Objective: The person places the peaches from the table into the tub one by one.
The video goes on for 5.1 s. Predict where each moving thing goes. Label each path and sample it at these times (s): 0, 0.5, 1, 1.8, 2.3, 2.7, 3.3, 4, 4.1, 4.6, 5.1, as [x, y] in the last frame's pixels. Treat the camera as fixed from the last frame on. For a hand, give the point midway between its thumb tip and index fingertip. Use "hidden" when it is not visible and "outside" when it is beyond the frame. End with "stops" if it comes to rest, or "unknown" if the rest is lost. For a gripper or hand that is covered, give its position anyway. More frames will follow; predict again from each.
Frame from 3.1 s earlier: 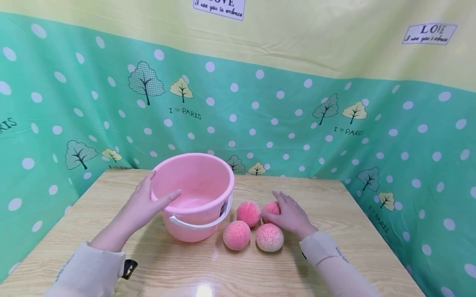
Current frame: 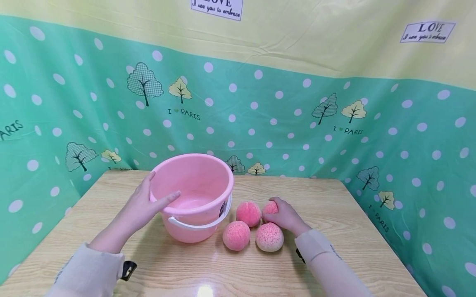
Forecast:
pink peach: [272, 213] [273, 212] [274, 210] [275, 207] [275, 204] [275, 203] [275, 201] [275, 197] [275, 197] [273, 194] [272, 191]
right hand: [264, 209] [264, 209] [266, 207] [266, 204] [266, 201] [267, 198] [267, 196] [266, 193] [265, 193] [262, 192] [262, 189]

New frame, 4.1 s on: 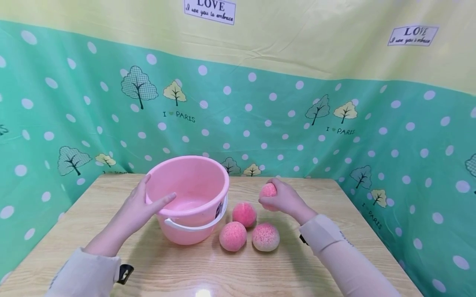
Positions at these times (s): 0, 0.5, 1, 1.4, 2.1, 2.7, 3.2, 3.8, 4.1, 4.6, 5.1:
pink peach: [270, 196] [269, 193] [267, 190] [266, 187] [265, 183] [262, 178] [260, 175] [255, 172] [251, 170] [246, 169] [238, 168]
right hand: [260, 193] [258, 192] [257, 189] [257, 185] [255, 181] [253, 177] [251, 173] [245, 171] [242, 169] [236, 168] [228, 169]

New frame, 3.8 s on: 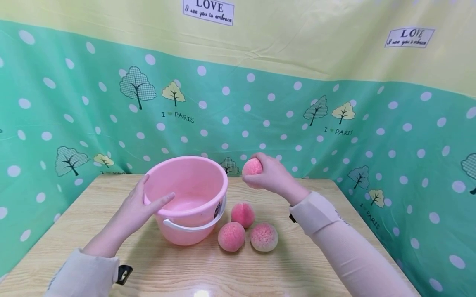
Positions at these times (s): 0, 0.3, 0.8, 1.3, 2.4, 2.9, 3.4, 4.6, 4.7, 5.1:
pink peach: [254, 172] [249, 170] [244, 169] [236, 168] [230, 165] [223, 165] [216, 164] [204, 170] stops
right hand: [244, 171] [240, 169] [234, 168] [227, 169] [220, 165] [213, 166] [207, 166] [194, 171] stops

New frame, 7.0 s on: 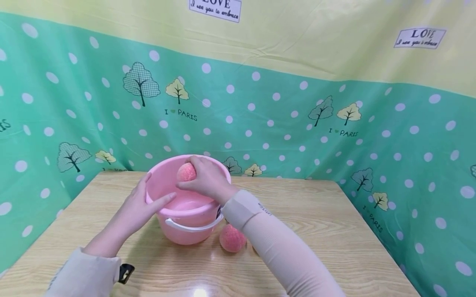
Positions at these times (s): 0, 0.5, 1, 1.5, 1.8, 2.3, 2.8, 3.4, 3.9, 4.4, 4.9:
pink peach: [188, 175] [188, 176] [187, 207] [187, 207] [187, 207] hidden hidden hidden hidden hidden hidden
right hand: [176, 175] [176, 177] [177, 176] [178, 176] [180, 174] [187, 171] [193, 171] [199, 175] [204, 177] [211, 180] [219, 182]

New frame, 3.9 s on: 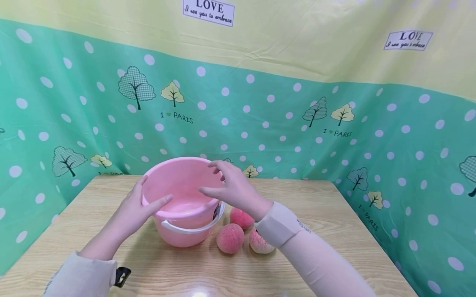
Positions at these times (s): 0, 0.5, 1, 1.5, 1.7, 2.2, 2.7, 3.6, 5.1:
right hand: [199, 178] [207, 181] [214, 183] [221, 187] [224, 188] [232, 190] [236, 194] [245, 203] [252, 223]

